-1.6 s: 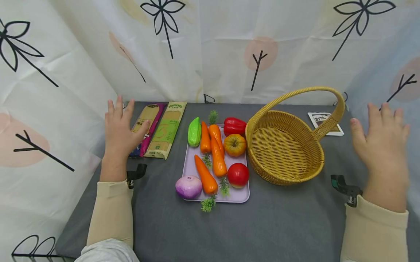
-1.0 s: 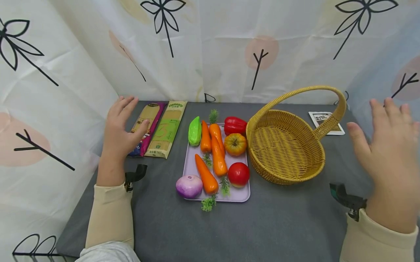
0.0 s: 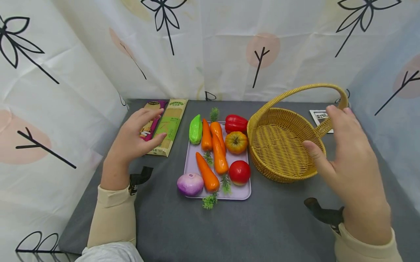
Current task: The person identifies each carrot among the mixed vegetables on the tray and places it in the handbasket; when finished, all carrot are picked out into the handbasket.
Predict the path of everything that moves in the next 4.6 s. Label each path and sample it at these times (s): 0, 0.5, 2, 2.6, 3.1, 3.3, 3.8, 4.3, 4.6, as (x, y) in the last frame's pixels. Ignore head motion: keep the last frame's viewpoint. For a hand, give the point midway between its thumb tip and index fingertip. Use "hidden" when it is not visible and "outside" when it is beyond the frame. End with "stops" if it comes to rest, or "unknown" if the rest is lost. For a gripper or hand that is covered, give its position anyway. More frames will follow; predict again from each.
orange carrot with green leaves: (207, 174) (207, 174) (207, 174) (207, 174) (206, 172) (205, 172) (204, 171) (210, 150) (217, 138)
left hand: (162, 124) (170, 129) (184, 146) (187, 151) stops
right hand: (318, 125) (288, 137) (214, 184) (211, 185) (209, 185) (209, 187) (208, 184) (218, 160) (229, 149)

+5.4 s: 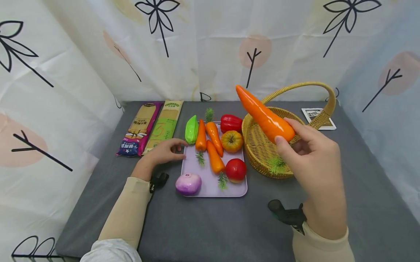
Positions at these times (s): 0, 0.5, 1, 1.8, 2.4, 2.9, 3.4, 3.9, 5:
orange carrot with green leaves: (266, 116) (297, 113) (325, 115) (309, 117) (282, 120) (268, 127) (265, 131) (259, 136) (258, 144)
right hand: (280, 130) (313, 125) (345, 127) (322, 124) (292, 123) (275, 131) (271, 138) (263, 147) (264, 140)

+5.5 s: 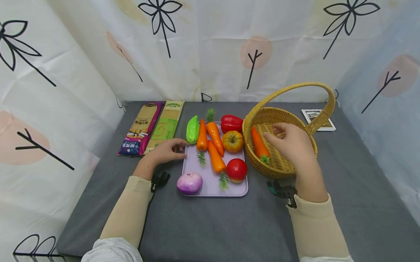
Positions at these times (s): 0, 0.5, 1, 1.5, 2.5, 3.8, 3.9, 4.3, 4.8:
orange carrot with green leaves: (216, 158) (216, 158) (216, 158) (216, 158) (212, 158) (212, 148) (213, 144) (222, 134) (248, 123)
right hand: (268, 130) (265, 128) (245, 141) (223, 152) (211, 168) (215, 161) (216, 158) (228, 146) (255, 134)

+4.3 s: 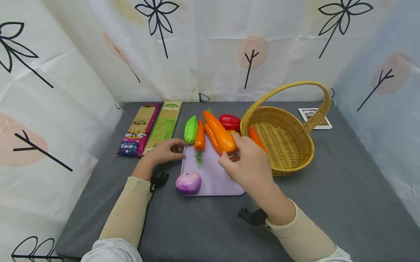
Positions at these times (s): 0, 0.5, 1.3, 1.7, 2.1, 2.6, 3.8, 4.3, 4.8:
orange carrot with green leaves: (220, 133) (245, 122) (292, 113) (314, 114) (321, 116) (306, 119) (270, 133) (263, 139) (262, 140)
right hand: (225, 145) (253, 133) (303, 125) (326, 127) (333, 127) (318, 126) (273, 140) (269, 144) (270, 146)

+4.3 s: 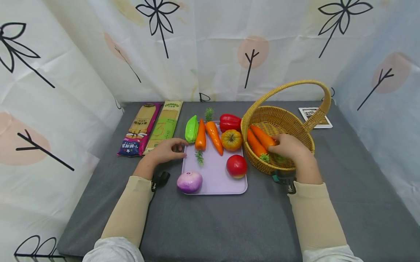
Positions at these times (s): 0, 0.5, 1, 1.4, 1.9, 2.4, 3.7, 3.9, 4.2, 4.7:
right hand: (270, 143) (270, 145) (276, 136) (280, 131) (283, 130) (261, 134) (208, 141) (204, 144) (205, 146) (203, 153)

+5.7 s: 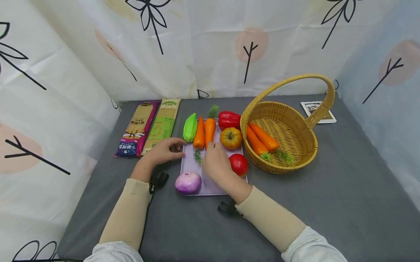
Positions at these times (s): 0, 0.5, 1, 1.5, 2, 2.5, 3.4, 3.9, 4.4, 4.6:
orange carrot with green leaves: (210, 132) (209, 131) (208, 126) (210, 112) (230, 109) (270, 102) (330, 109) (329, 113) (313, 114) (304, 115)
right hand: (206, 153) (210, 147) (212, 139) (222, 121) (248, 119) (290, 115) (352, 124) (351, 128) (331, 124) (321, 125)

